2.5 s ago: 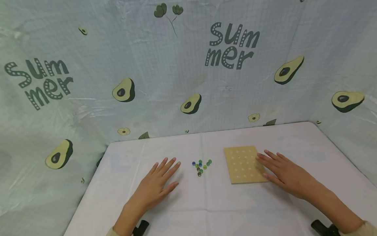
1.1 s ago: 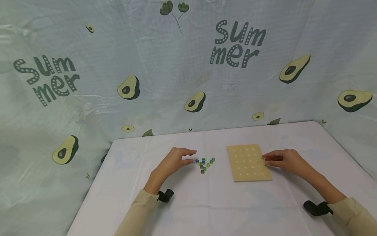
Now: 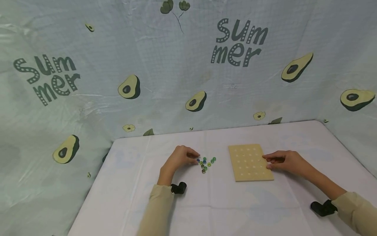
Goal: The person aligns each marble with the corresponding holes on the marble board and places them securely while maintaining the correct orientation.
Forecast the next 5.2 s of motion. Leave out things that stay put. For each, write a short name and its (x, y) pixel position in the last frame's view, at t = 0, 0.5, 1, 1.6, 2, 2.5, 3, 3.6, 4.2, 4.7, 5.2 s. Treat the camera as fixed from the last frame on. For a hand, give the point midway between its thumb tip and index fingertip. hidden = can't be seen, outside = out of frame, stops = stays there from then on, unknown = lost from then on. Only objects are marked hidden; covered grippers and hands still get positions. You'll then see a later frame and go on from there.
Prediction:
blue glass marble: (198, 160) (198, 160) (199, 158) (200, 148) (203, 144) (208, 143) (210, 144) (213, 143) (231, 145) (233, 146) (235, 148)
left hand: (196, 160) (196, 160) (197, 159) (198, 150) (201, 145) (205, 145) (208, 145) (211, 144) (229, 146) (231, 145) (233, 148)

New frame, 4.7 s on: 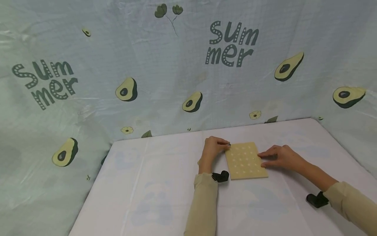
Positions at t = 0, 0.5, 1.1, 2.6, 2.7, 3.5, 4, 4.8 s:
left hand: (228, 145) (230, 147) (229, 147) (195, 149) (195, 150) (198, 158) (198, 159) (200, 160)

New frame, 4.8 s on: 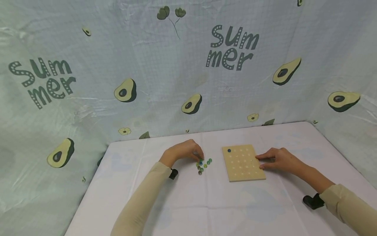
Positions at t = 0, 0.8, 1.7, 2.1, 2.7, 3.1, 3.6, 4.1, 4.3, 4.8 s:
green glass marble: (201, 160) (200, 156) (203, 154) (206, 157) (215, 154) (217, 155) (224, 150) (229, 144) (230, 143) (236, 147)
left hand: (199, 162) (197, 157) (201, 156) (204, 159) (213, 157) (214, 157) (221, 152) (227, 145) (230, 144) (234, 148)

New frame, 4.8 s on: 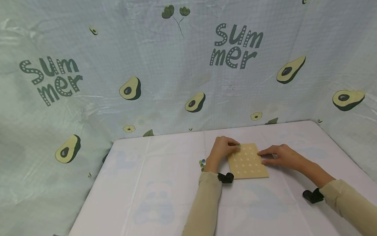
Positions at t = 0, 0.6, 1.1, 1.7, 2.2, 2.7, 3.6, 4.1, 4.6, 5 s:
left hand: (237, 147) (237, 148) (237, 148) (237, 145) (218, 137) (199, 152) (197, 162) stops

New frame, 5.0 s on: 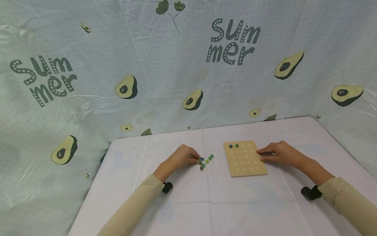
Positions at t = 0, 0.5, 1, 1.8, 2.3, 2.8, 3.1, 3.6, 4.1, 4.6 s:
yellow glass marble: (199, 160) (199, 160) (199, 159) (199, 154) (202, 151) (210, 148) (214, 146) (219, 143) (221, 142) (226, 140)
left hand: (197, 161) (197, 161) (197, 160) (197, 154) (200, 152) (208, 149) (213, 147) (218, 144) (219, 143) (224, 141)

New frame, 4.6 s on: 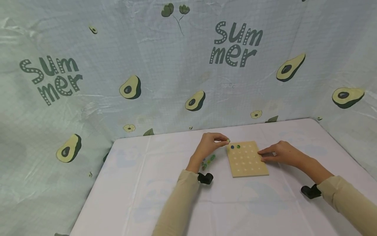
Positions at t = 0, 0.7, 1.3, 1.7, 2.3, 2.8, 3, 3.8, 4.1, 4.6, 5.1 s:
yellow glass marble: (228, 141) (239, 137) (246, 143) stops
left hand: (226, 142) (236, 137) (244, 143) (243, 143) (244, 145) (243, 145) (242, 145) (216, 138) (205, 145) (202, 159) (202, 160)

